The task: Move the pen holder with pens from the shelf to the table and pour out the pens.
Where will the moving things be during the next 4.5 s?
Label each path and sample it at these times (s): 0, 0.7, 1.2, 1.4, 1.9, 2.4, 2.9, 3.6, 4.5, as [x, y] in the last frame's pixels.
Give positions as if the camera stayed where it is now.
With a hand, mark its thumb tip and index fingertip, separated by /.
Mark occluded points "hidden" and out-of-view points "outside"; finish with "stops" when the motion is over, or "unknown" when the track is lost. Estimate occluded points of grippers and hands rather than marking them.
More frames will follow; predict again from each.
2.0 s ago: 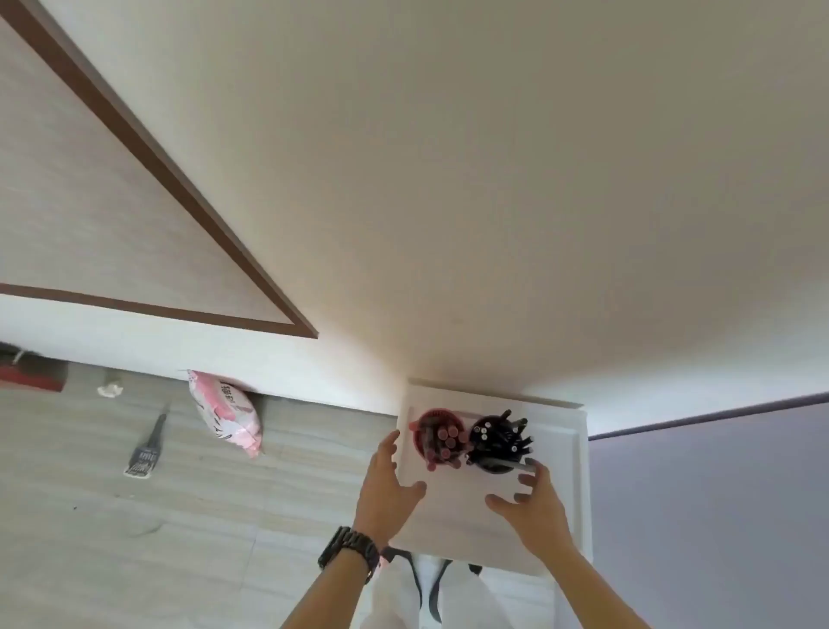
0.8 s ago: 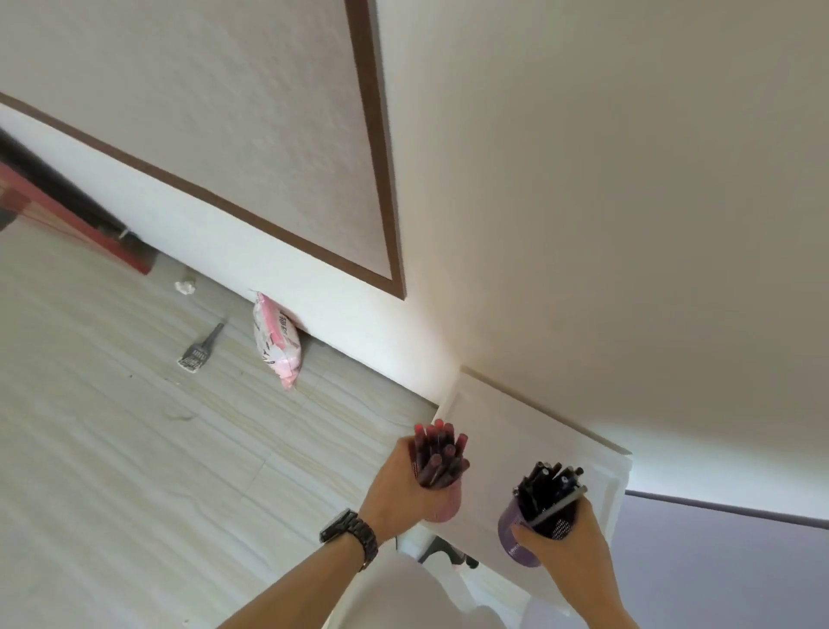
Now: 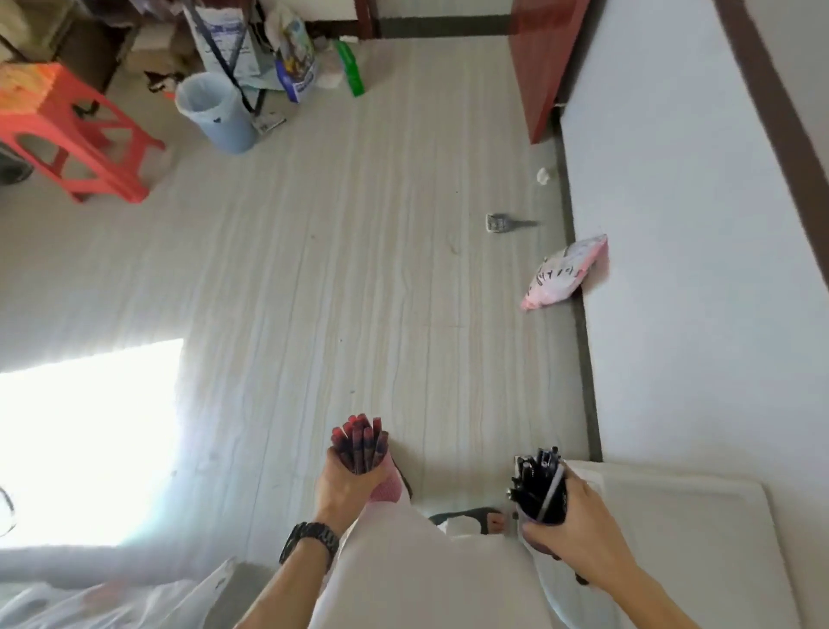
pink mesh pen holder: [380, 477] [200, 431] [170, 326] [150, 280] [80, 203] [31, 143] outside outside outside
purple mesh pen holder: [538, 521] [344, 367] [289, 248] [244, 187] [198, 152] [131, 100] [83, 28] outside outside
bunch of red markers: [360, 442] [174, 410] [150, 321] [127, 279] [67, 202] [25, 144] outside outside outside
bunch of black pens: [539, 482] [356, 334] [293, 225] [244, 171] [210, 133] [144, 89] [93, 22] outside outside
left hand: [392, 460]/[370, 457] [203, 408]/[181, 407] [172, 311]/[152, 321] [149, 266]/[130, 279] [85, 194]/[70, 200] [31, 125]/[22, 142] outside outside outside
right hand: [524, 529]/[534, 488] [333, 375]/[355, 341] [278, 253]/[293, 229] [235, 195]/[242, 171] [184, 150]/[208, 135] [122, 103]/[134, 88] [71, 28]/[86, 17] outside outside

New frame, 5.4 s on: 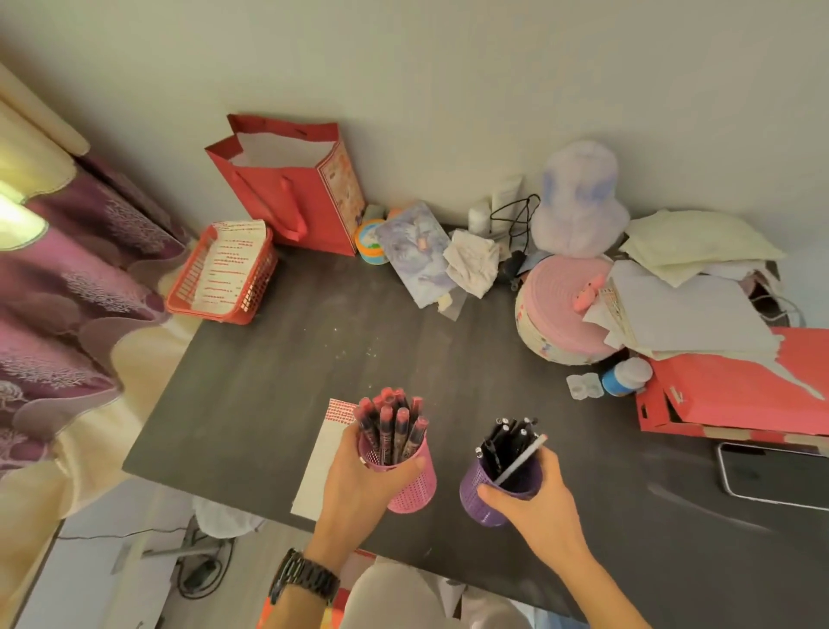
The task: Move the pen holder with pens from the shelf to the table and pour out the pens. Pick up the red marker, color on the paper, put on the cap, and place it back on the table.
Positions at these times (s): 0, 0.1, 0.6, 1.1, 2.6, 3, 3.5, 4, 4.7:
pink mesh pen holder: [405, 476] [392, 486] [361, 456] [411, 430] [261, 359] [255, 336] [259, 343] stops
purple mesh pen holder: [496, 489] [489, 494] [458, 472] [468, 436] [334, 367] [302, 343] [302, 345] [305, 354] [305, 354]
bunch of red markers: [390, 424] [377, 430] [372, 404] [421, 387] [438, 398] stops
bunch of black pens: [510, 449] [504, 450] [477, 424] [477, 391] [489, 385] stops
lined paper with red marks: [324, 464] [324, 464] [324, 464] [324, 464] [324, 464] [324, 464] [341, 461] [357, 457] [369, 448]
left hand: [430, 458]/[386, 416] [415, 468]/[370, 426] [383, 427]/[364, 406] [426, 393]/[410, 396] [277, 370]/[248, 337] [274, 350]/[239, 318] [274, 353]/[236, 324] [320, 477]/[330, 447] [403, 355]/[405, 338]
right hand: [478, 494]/[518, 444] [471, 495]/[510, 444] [437, 456]/[485, 430] [453, 402]/[478, 410] [306, 379]/[334, 335] [278, 360]/[308, 312] [284, 368]/[308, 319] [382, 426]/[394, 405] [410, 390]/[422, 368]

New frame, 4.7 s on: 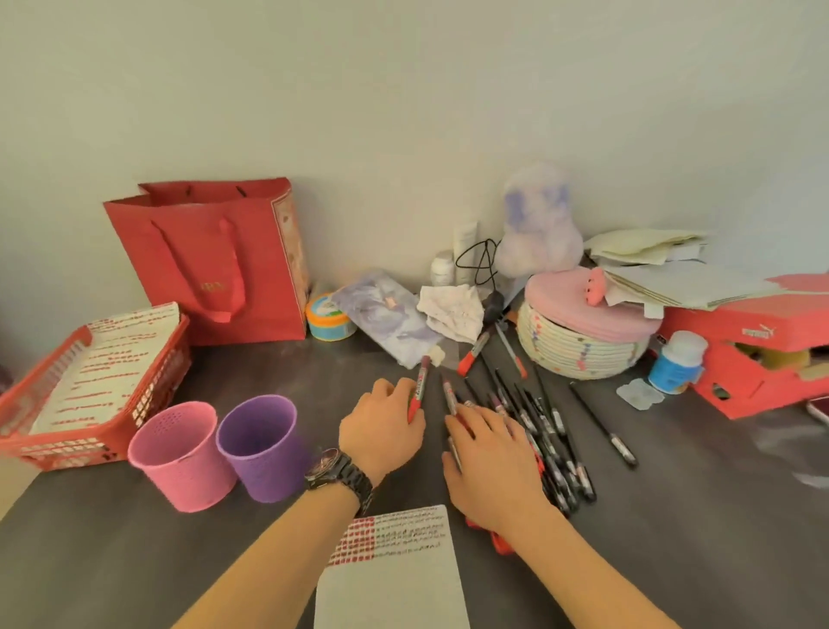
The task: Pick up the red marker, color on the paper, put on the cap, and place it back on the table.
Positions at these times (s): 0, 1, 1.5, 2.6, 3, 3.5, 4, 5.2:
red marker: [418, 386] [408, 425] [397, 502] [482, 628] outside outside [439, 518] [425, 563]
red marker: [474, 353] [477, 361] [491, 426] [503, 434] stops
red marker cap: [413, 410] [402, 496] [393, 562] hidden hidden [309, 573] [337, 586] [321, 595]
lined paper with red marks: [391, 577] [391, 577] [391, 577] [391, 577] [391, 577] [391, 577] outside outside
left hand: [423, 404]/[416, 385] [409, 445]/[419, 443] [378, 558]/[385, 516] outside outside [341, 598]/[320, 584] outside/[341, 572] outside/[313, 613]
right hand: [446, 457]/[449, 424] [464, 365]/[468, 364] [475, 480]/[488, 469] [471, 623]/outside [504, 585]/outside [522, 553]/[530, 628] [455, 499]/[408, 527] [361, 551]/[373, 589]

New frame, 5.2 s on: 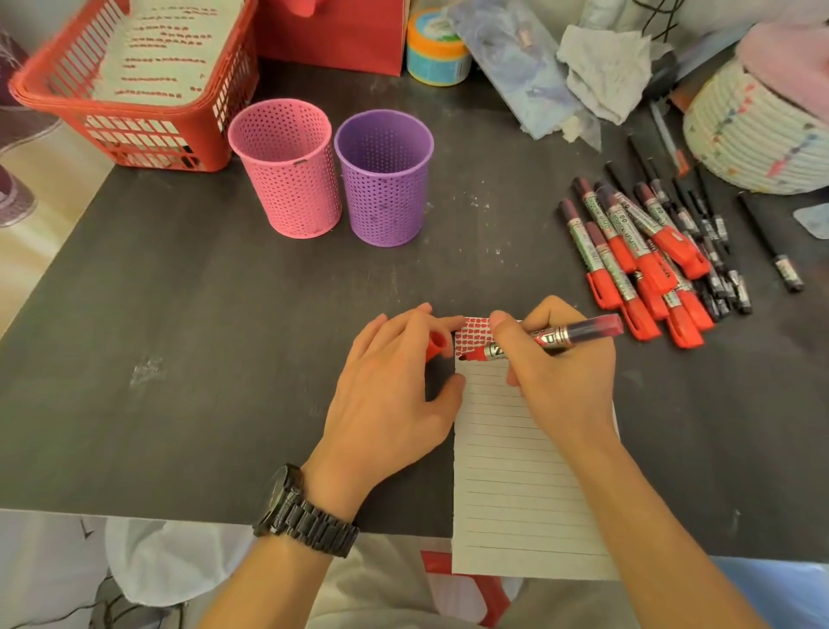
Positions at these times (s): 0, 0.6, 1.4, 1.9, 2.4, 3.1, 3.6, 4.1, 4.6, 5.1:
red marker: [544, 338] [538, 339] [537, 339] [562, 333] [700, 376] [715, 395] [675, 400] [628, 401] [588, 413] [572, 370]
red marker cap: [434, 345] [430, 344] [430, 343] [431, 344] [431, 336] [509, 386] [510, 372] [524, 390] [515, 401] [524, 332]
left hand: [467, 375]/[453, 352] [464, 377]/[449, 354] [466, 377]/[447, 355] [470, 378]/[455, 353] [467, 359]/[455, 343] [520, 373]/[509, 340] [519, 382]/[510, 342] [528, 397]/[529, 358] [534, 406]/[532, 372] [479, 248]/[511, 253]
right hand: [499, 310]/[514, 345] [494, 314]/[505, 345] [496, 317]/[506, 345] [521, 303]/[537, 338] [680, 351]/[637, 350] [691, 371]/[669, 372] [675, 378]/[664, 391] [662, 384]/[629, 382] [602, 413]/[592, 403] [587, 390]/[567, 402]

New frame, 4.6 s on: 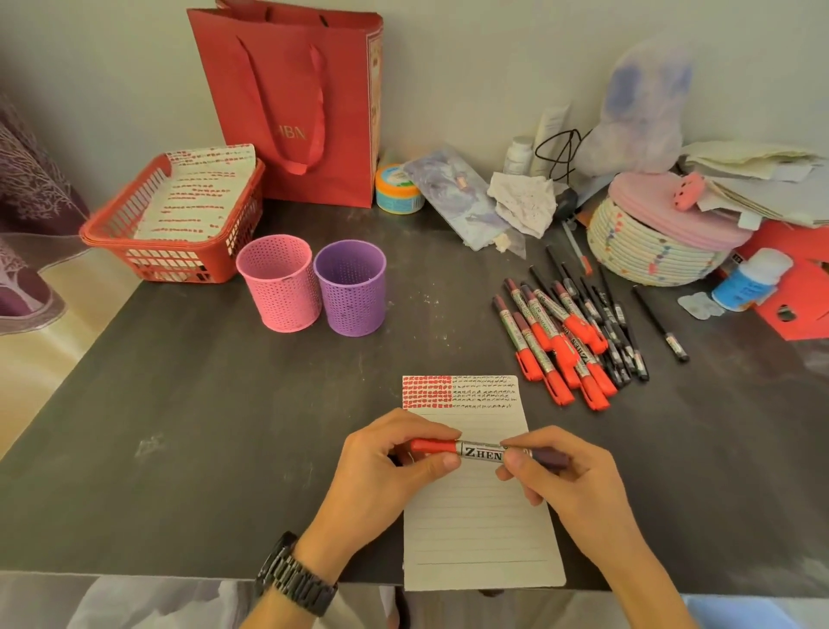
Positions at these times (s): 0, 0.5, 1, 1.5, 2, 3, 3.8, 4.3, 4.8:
red marker: [487, 453] [479, 421] [507, 468] [506, 445] [436, 455] [253, 331] [252, 377] [255, 411] [255, 411]
red marker cap: [433, 446] [441, 394] [448, 399] [457, 405] [378, 360] [255, 288] [255, 364] stops
red marker cap: [565, 350] [565, 350] [565, 350] [565, 350] [565, 350] [565, 350] [565, 350] [565, 350] [548, 378]
lined paper with red marks: [474, 482] [474, 482] [474, 482] [474, 482] [474, 482] [474, 482] [474, 482] [450, 468] [463, 472]
left hand: [458, 455]/[458, 428] [397, 337]/[425, 338] [465, 334]/[452, 389] [472, 341]/[495, 384] [423, 467]/[431, 453] [268, 333]/[288, 313] [282, 394]/[280, 354] [423, 423]/[417, 363] [440, 435]/[424, 365]
right hand: [508, 458]/[501, 450] [503, 442]/[485, 451] [504, 483]/[499, 502] [506, 455]/[502, 449] [435, 472]/[438, 419] [448, 434]/[451, 395] [443, 434]/[445, 393] [457, 422]/[465, 379] [539, 329]/[562, 317]

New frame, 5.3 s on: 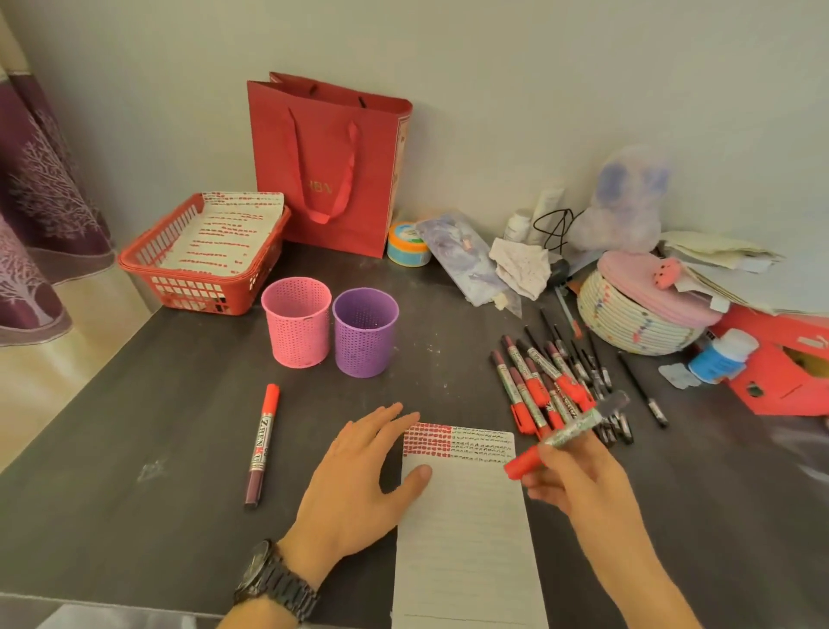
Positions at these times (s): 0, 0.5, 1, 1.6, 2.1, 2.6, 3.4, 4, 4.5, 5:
red marker: [567, 434] [528, 519] [499, 545] [552, 473] [476, 415] [471, 437] [468, 439] [469, 438] [468, 439] [499, 421]
red marker cap: [523, 463] hidden hidden [391, 430] [385, 428] [382, 424] [381, 428] stops
left hand: [432, 467]/[425, 408] [484, 502]/[462, 543] [463, 506]/[433, 570] [416, 463]/[411, 425] [421, 468]/[401, 421] [418, 467]/[401, 415] [420, 473]/[401, 418] [418, 475]/[403, 420] [419, 475]/[403, 417] [422, 475]/[409, 424]
right hand: [539, 448]/[534, 441] [543, 483]/[529, 498] [566, 454]/[583, 524] [601, 444]/[527, 448] [434, 395]/[438, 411] [437, 428]/[445, 446] [433, 428]/[439, 445] [434, 427]/[438, 445] [433, 427]/[438, 446] [464, 392]/[466, 410]

